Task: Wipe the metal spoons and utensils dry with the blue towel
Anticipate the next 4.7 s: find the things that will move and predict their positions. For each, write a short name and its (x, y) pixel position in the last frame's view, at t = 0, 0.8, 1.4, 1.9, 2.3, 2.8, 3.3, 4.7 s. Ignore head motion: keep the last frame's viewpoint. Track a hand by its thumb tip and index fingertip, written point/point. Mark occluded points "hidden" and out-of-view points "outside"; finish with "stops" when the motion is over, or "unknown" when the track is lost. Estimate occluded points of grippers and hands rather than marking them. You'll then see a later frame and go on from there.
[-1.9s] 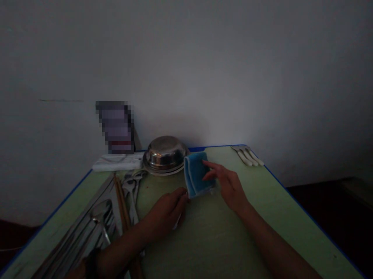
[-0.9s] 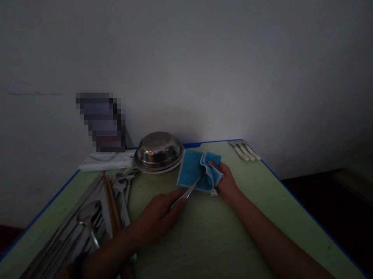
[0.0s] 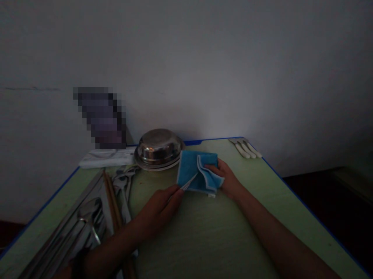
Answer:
blue towel with white trim: (199, 170) (204, 174) (204, 174) (205, 175) stops
left hand: (184, 192)/(183, 205) (186, 196)/(185, 208) (186, 198)/(187, 207) stops
right hand: (206, 167)/(204, 164) (211, 155)/(204, 166) (209, 170)/(207, 164) (210, 169)/(209, 165) (208, 162)/(207, 164) (205, 166)/(205, 164) (210, 169)/(208, 166) (205, 170)/(205, 165)

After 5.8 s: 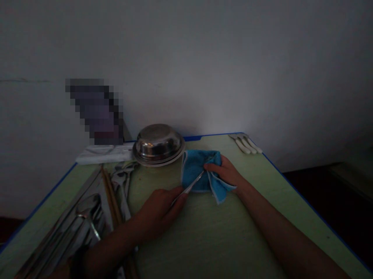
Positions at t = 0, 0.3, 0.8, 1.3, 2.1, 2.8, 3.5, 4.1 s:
left hand: (188, 196)/(184, 208) (188, 197)/(187, 204) (188, 196)/(188, 204) (188, 197)/(186, 207) (188, 197)/(186, 207) (188, 198)/(186, 208) (184, 192)/(179, 208) (178, 186)/(172, 206)
right hand: (204, 167)/(204, 160) (206, 166)/(206, 161) (205, 164)/(206, 160) (205, 166)/(205, 161) (205, 166)/(205, 161) (205, 158)/(206, 163) (207, 167)/(205, 162) (211, 166)/(208, 166)

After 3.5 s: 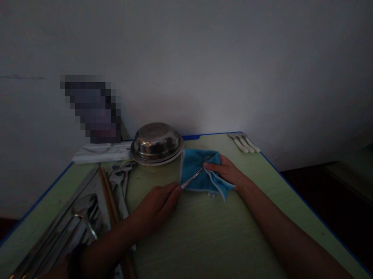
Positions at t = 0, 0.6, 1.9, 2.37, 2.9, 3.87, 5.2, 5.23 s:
long-handled metal spoon: (191, 178) (188, 179) (192, 179) (190, 168) (189, 166) (192, 172) (187, 166) (187, 166)
left hand: (182, 191)/(176, 206) (175, 185)/(170, 205) (179, 187)/(173, 205) (179, 183)/(182, 193) (178, 182)/(183, 180) (179, 185)/(187, 175) (175, 183)/(177, 173) (175, 183)/(178, 173)
right hand: (205, 165)/(203, 161) (209, 164)/(206, 164) (213, 153)/(211, 161) (212, 163)/(209, 157) (212, 164)/(210, 159) (206, 167)/(205, 159) unknown

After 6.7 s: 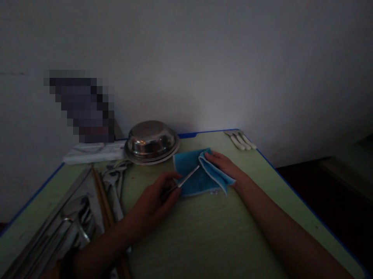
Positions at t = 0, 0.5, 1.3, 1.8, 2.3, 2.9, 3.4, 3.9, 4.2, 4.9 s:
long-handled metal spoon: (187, 177) (188, 181) (186, 182) (182, 185) (172, 174) (169, 179) (162, 175) (171, 175) (175, 180) (180, 175)
blue towel with white trim: (202, 172) (202, 169) (201, 175) (201, 178) (196, 173) (194, 177) (186, 179) (189, 171) (191, 172) (200, 173)
left hand: (178, 190)/(181, 179) (183, 194)/(177, 206) (181, 193)/(175, 207) (176, 192)/(168, 209) (157, 178)/(152, 201) (163, 180)/(159, 199) (143, 169)/(151, 193) (158, 178)/(150, 204) (171, 184)/(163, 206) (168, 176)/(161, 200)
right hand: (205, 155)/(200, 157) (206, 149)/(203, 154) (204, 153)/(203, 159) (197, 156)/(199, 163) (201, 146)/(199, 159) (194, 151)/(196, 160) (187, 153)/(188, 156) (196, 149)/(194, 155) (189, 160)/(194, 148) (205, 147)/(202, 157)

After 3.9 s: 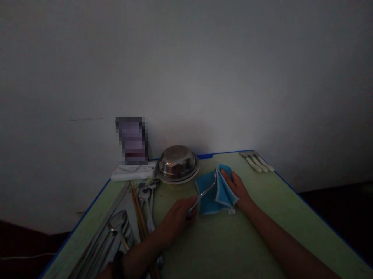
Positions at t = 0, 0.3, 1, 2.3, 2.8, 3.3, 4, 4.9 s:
long-handled metal spoon: (204, 193) (206, 197) (209, 193) (208, 199) stops
blue towel with white trim: (216, 191) (218, 191) (225, 193) (217, 188) (219, 193) stops
left hand: (195, 195)/(190, 216) (205, 200)/(199, 219) (200, 194)/(196, 214) (211, 208)/(211, 216) stops
right hand: (221, 172)/(218, 176) (217, 181)/(218, 170) (229, 170)/(225, 178) (226, 169)/(221, 177) (220, 178)/(219, 179) (220, 178)/(219, 179) (222, 173)/(221, 181) (223, 172)/(221, 180)

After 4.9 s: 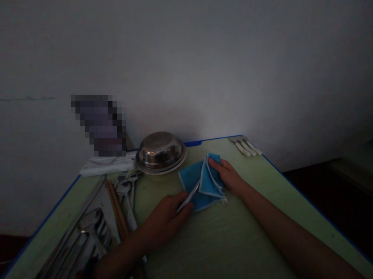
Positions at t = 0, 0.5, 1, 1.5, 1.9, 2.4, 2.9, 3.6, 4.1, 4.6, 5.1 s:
long-handled metal spoon: (192, 191) (193, 191) (193, 191) (193, 192) (193, 192) (193, 189) (192, 187) (193, 190) (192, 186) (193, 187) (192, 182)
left hand: (195, 204)/(194, 212) (194, 205)/(195, 212) (194, 206)/(194, 213) (194, 206)/(196, 212) (194, 206)/(196, 211) (192, 202)/(192, 213) (191, 199)/(189, 210) (193, 202)/(191, 212) (188, 195)/(184, 207) (191, 197)/(188, 210) (186, 192)/(181, 206)
right hand: (209, 160)/(207, 168) (206, 167)/(206, 168) (205, 167)/(206, 168) (207, 163)/(206, 168) (206, 164)/(206, 168) (208, 164)/(205, 167) (208, 171)/(207, 167) (207, 169)/(207, 168) (210, 160)/(208, 168) (207, 164)/(208, 169) (209, 163)/(207, 164)

